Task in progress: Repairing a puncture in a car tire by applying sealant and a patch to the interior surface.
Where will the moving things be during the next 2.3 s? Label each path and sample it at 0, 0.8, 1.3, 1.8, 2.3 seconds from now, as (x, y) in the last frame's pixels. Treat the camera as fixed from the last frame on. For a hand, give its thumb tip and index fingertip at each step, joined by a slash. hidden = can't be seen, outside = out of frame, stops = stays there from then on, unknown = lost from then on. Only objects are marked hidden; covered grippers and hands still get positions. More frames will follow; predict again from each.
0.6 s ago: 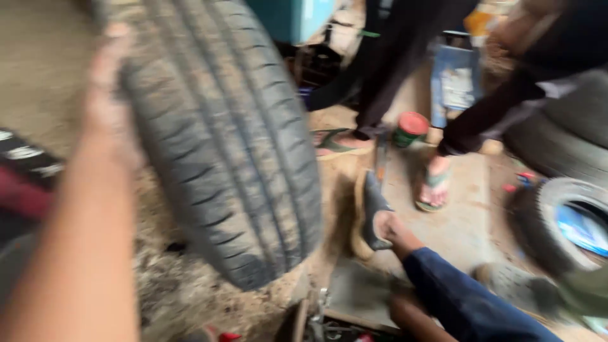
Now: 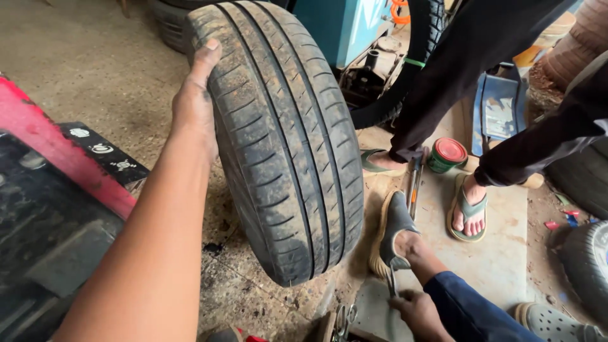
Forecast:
dusty black car tire: (280, 138) (256, 139) (269, 147) (262, 141) (266, 135)
teal-handled needle-nose pliers: (393, 288) (366, 322) (360, 315) (345, 325) (336, 284)
left hand: (210, 48)/(228, 56) (179, 50)/(189, 59) (312, 83)/(282, 54) (269, 60)/(238, 35) (279, 61)/(254, 25)
right hand: (396, 302)/(398, 302) (373, 321)/(353, 315) (371, 326)/(353, 304) outside/(340, 327) (332, 320)/(324, 289)

